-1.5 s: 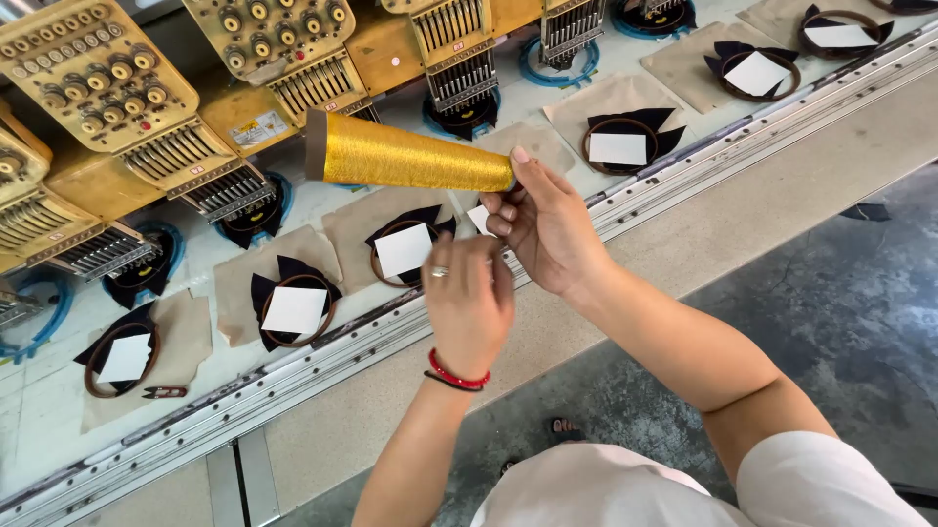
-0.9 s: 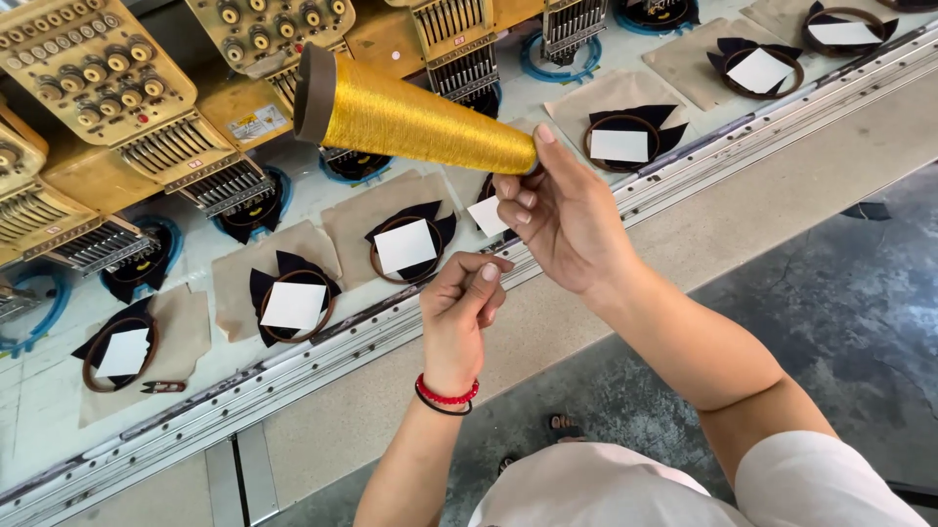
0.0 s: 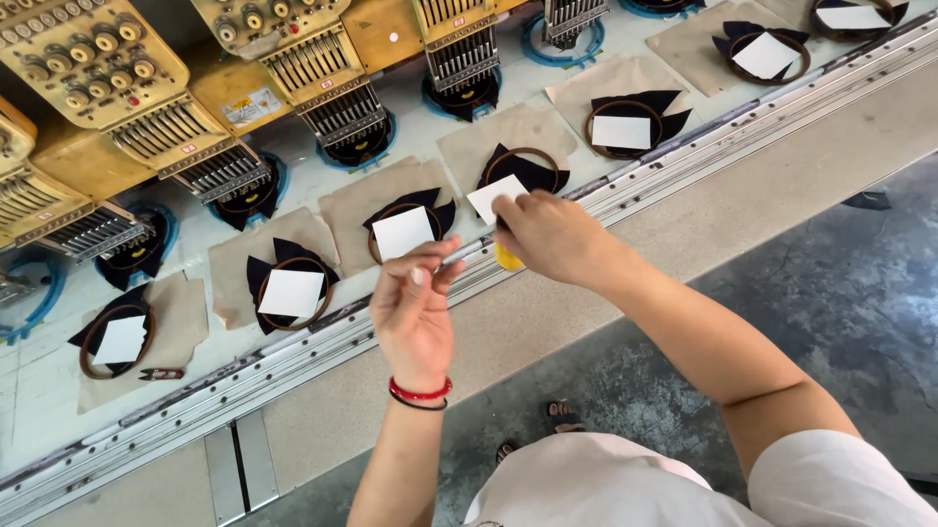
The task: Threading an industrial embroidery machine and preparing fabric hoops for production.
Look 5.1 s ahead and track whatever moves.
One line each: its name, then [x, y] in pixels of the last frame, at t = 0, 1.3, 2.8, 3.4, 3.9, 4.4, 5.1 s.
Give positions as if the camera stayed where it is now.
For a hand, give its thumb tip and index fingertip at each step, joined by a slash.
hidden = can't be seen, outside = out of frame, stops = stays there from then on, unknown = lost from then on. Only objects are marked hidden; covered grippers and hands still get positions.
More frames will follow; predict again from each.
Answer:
cone of golden yellow thread: [509, 255] [498, 343] [554, 273] stops
red-handled thread snips: [161, 373] [161, 373] [161, 373] [161, 373] [161, 373] [158, 390] [525, 178]
left hand: [419, 267]/[439, 263] [397, 265]/[406, 267] [465, 215]/[478, 222] [424, 247]/[424, 240] [204, 360]/[187, 364] [157, 378]/[132, 389] [514, 213]/[486, 182]
right hand: [502, 232]/[506, 215] [496, 372]/[475, 336] [522, 224]/[518, 220] [529, 211]/[531, 212] [543, 232]/[539, 232] [500, 231]/[495, 213] [520, 185]/[515, 208]

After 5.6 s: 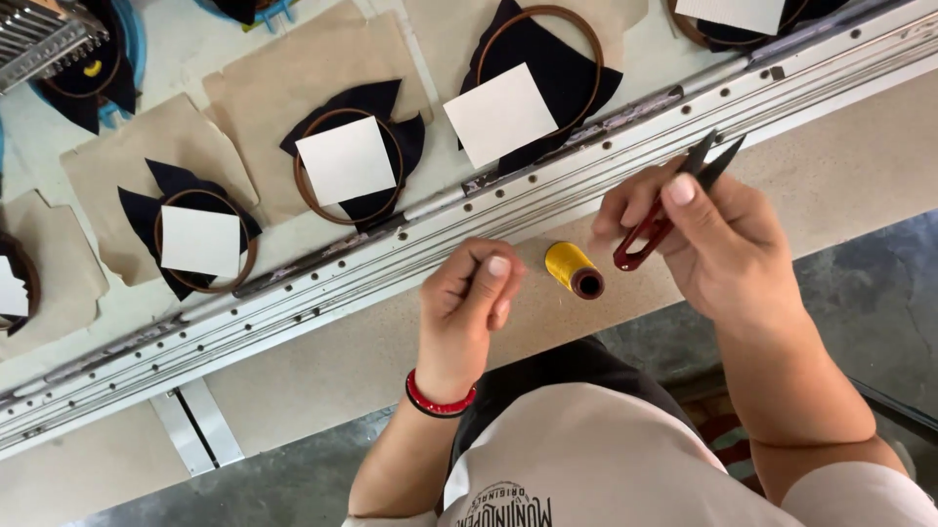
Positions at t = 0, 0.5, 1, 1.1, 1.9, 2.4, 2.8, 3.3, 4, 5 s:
red-handled thread snips: [674, 202] [696, 268] [591, 291] [590, 289] [503, 361] [492, 362] [490, 389] [495, 399] [501, 403] [506, 371]
left hand: [501, 260]/[519, 279] [554, 322]/[542, 292] [382, 301]/[409, 305] [364, 312]/[394, 322] [379, 309]/[393, 315] [384, 323]/[394, 334] [392, 332]/[401, 346] [403, 354]/[413, 370] [410, 358]/[421, 373] [416, 339]/[425, 354]
right hand: [675, 187]/[630, 219] [648, 283]/[632, 254] [573, 296]/[568, 271] [572, 296]/[568, 272] [492, 359]/[489, 382] [482, 361]/[479, 375] [481, 390]/[450, 390] [485, 407]/[462, 413] [490, 410]/[470, 422] [493, 374]/[483, 408]

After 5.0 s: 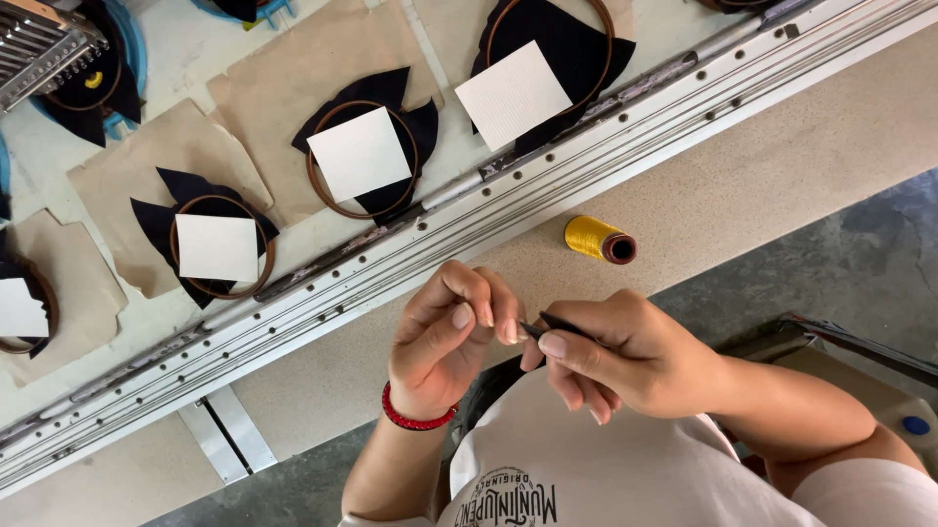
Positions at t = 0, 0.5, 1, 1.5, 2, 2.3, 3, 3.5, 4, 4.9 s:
red-handled thread snips: [566, 334] [564, 324] [566, 322] [572, 320] [575, 319] [578, 322] [593, 319] [601, 317] [599, 315] [608, 315]
left hand: [469, 310]/[479, 325] [462, 298]/[475, 313] [466, 295]/[478, 310] [472, 294]/[484, 309] [475, 294]/[485, 310] [480, 292]/[488, 308] [541, 303]/[547, 276] [528, 298]/[542, 294] [538, 302]/[553, 296] [537, 295]/[552, 287]
right hand: [551, 339]/[538, 376] [549, 331]/[537, 370] [551, 330]/[539, 370] [555, 329]/[543, 369] [556, 326]/[550, 369] [562, 314]/[550, 362] [572, 304]/[559, 350] [588, 318]/[573, 361] [585, 317]/[590, 371] [598, 325]/[595, 360]

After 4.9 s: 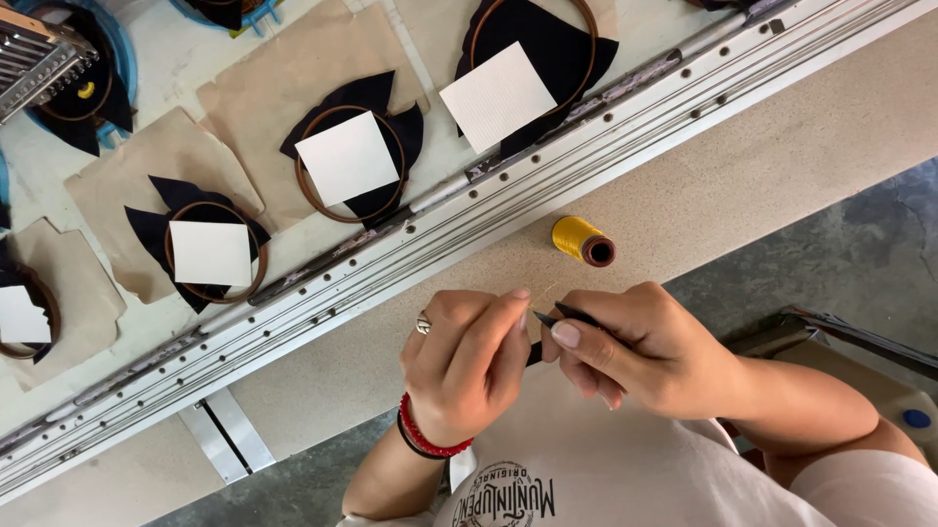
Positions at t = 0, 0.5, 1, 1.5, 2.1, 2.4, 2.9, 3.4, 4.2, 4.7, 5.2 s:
red-handled thread snips: [577, 322] [579, 324] [581, 328] [580, 330] [574, 327] [576, 330] [574, 326] [576, 322] [607, 328] [634, 359] [667, 285]
left hand: [508, 302]/[521, 296] [502, 306]/[523, 298] [511, 308]/[523, 301] [507, 308]/[522, 302] [511, 308]/[517, 304] [506, 306]/[515, 300] [509, 304]/[519, 302] [511, 300]/[521, 300] [527, 316]/[544, 317] [533, 367]/[557, 370] [576, 359]/[579, 333]
right hand: [566, 332]/[566, 366] [567, 332]/[575, 370] [569, 338]/[573, 376] [568, 339]/[571, 376] [559, 334]/[562, 375] [567, 339]/[563, 377] [562, 333]/[564, 372] [563, 332]/[565, 370] [599, 314]/[573, 362] [565, 363]/[554, 340] [604, 277]/[603, 276]

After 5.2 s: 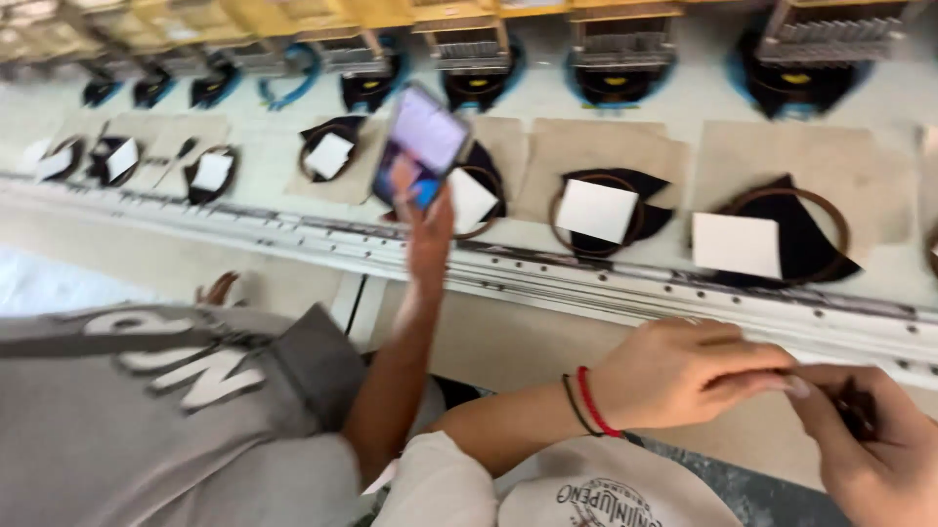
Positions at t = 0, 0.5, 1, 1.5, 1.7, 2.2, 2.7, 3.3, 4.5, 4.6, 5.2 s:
red-handled thread snips: [853, 417] [849, 415] [842, 417] [825, 409] [817, 419] [806, 388] [833, 384] outside hidden hidden hidden
left hand: [779, 382]/[794, 366] [764, 369]/[765, 367] [750, 364]/[748, 370] [745, 359]/[738, 363] [738, 344]/[730, 344] [757, 406]/[792, 353] [725, 319]/[725, 340] [771, 414]/[760, 409] [759, 239]/[760, 239] [801, 154]/[808, 142] outside
right hand: [796, 379]/[794, 379] [791, 383]/[790, 378] [790, 386]/[776, 381] [781, 375]/[768, 374] [759, 395]/[747, 391] [766, 366]/[749, 358] [781, 362]/[792, 333] outside outside outside outside

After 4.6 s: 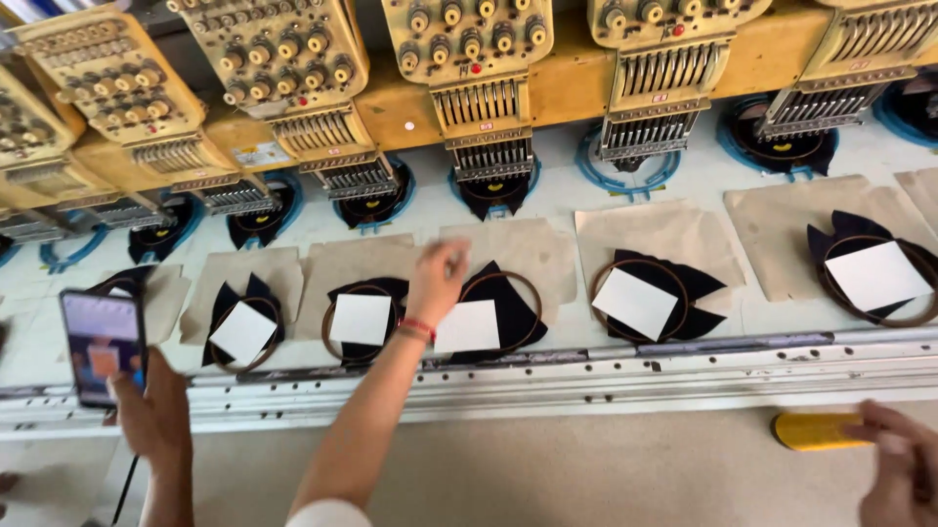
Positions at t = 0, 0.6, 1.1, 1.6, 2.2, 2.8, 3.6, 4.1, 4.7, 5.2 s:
red-handled thread snips: hidden hidden [537, 239] [514, 230] [515, 245] stops
left hand: [465, 256]/[470, 246] [466, 112]/[473, 109] [488, 221]/[489, 220] [496, 220]/[498, 223] [484, 157]/[496, 159] [482, 152]/[494, 156] [497, 224]/[502, 227] [497, 187]/[505, 185] [501, 197]/[509, 202] [495, 203]/[506, 200]
right hand: [898, 428]/[869, 410] [597, 327]/[588, 316] [527, 237]/[522, 224] [508, 232]/[505, 224] [497, 137]/[496, 135] [491, 130]/[488, 134] [497, 209]/[498, 208] [508, 168]/[504, 168] [503, 174]/[494, 170] [516, 198]/[516, 197]

